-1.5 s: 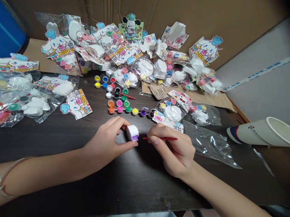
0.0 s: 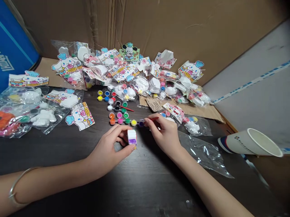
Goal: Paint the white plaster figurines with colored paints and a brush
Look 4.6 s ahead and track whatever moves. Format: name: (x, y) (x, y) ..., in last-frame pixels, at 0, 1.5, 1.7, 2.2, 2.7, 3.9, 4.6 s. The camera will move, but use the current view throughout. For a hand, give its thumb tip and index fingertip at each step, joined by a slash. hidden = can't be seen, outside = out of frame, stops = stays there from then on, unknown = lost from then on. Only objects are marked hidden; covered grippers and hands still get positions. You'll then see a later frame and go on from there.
red-handled paintbrush: (152, 120) (155, 137) (153, 138) (156, 138) (157, 139) (159, 138) (155, 142)
right hand: (146, 119)/(145, 124) (149, 135)/(148, 142) (148, 137)/(146, 143) (149, 136)/(147, 143) (150, 136)/(149, 144) (152, 136)/(150, 144) (148, 139)/(147, 147)

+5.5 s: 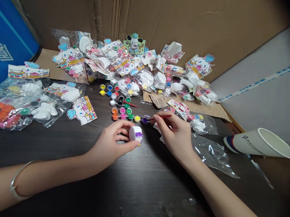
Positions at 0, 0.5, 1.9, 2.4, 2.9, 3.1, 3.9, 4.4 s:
red-handled paintbrush: (159, 118) (158, 118) (162, 141) (161, 141) (160, 143) (164, 144) (168, 138) (166, 138)
right hand: (154, 116)/(154, 121) (151, 117)/(150, 120) (153, 140)/(150, 145) (153, 140)/(148, 145) (153, 143)/(148, 148) (155, 142)/(151, 148) (159, 137)/(156, 143) (155, 135)/(154, 141)

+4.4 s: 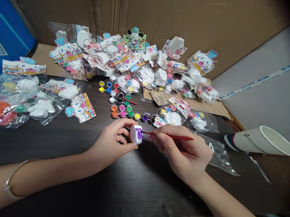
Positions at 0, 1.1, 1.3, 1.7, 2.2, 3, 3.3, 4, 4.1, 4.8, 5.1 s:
red-handled paintbrush: (167, 136) (161, 116) (167, 128) (162, 130) (164, 141) (161, 142) (160, 145) (160, 148) (158, 144) (158, 146) (157, 143)
right hand: (156, 133)/(154, 140) (157, 114)/(156, 118) (159, 126)/(157, 131) (154, 129)/(152, 134) (154, 139)/(152, 145) (152, 141)/(146, 146) (151, 144)/(143, 149) (150, 144)/(142, 150) (151, 144)/(143, 149) (152, 145)/(147, 153) (153, 141)/(152, 151)

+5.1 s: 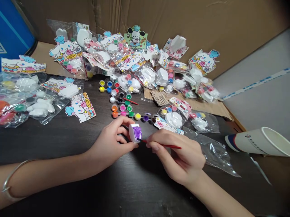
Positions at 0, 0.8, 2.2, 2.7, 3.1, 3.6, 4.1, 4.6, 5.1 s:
red-handled paintbrush: (159, 144) (168, 142) (165, 146) (163, 143) (165, 149) (160, 144) (161, 147) (160, 118) (175, 124)
right hand: (154, 142)/(153, 152) (156, 140)/(154, 149) (156, 142)/(150, 149) (155, 142)/(148, 148) (155, 145)/(149, 152) (153, 144)/(146, 150) (154, 144)/(149, 153) (154, 116)/(151, 120) (166, 122)/(162, 127)

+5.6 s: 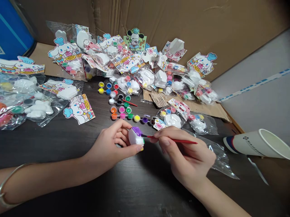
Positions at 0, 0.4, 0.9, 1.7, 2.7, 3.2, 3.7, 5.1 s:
red-handled paintbrush: (169, 139) (173, 139) (164, 141) (166, 138) (170, 139) (170, 117) (161, 119) (169, 138)
left hand: (143, 147)/(134, 134) (144, 148)/(134, 134) (143, 149)/(134, 135) (143, 152)/(136, 137) (145, 152)/(136, 136) (143, 147)/(135, 138) (141, 144)/(139, 131) (143, 149)/(139, 135)
right hand: (159, 136)/(156, 144) (161, 137)/(157, 144) (158, 139)/(153, 146) (160, 136)/(156, 146) (163, 137)/(159, 146) (166, 117)/(163, 122) (153, 117)/(151, 121) (160, 136)/(156, 145)

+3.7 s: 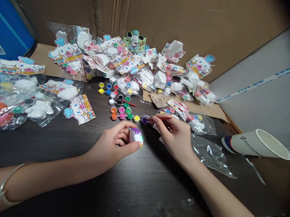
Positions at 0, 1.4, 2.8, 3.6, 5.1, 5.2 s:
red-handled paintbrush: (159, 119) (168, 138) (173, 143) (165, 145) (165, 139) (171, 135)
left hand: (140, 144)/(138, 131) (142, 148)/(138, 135) (143, 149)/(138, 136) (144, 150)/(139, 136) (143, 152)/(139, 130) (142, 153)/(138, 129)
right hand: (153, 117)/(150, 121) (159, 135)/(154, 144) (161, 139)/(158, 148) (155, 142)/(154, 151) (159, 136)/(156, 145) (161, 133)/(158, 141)

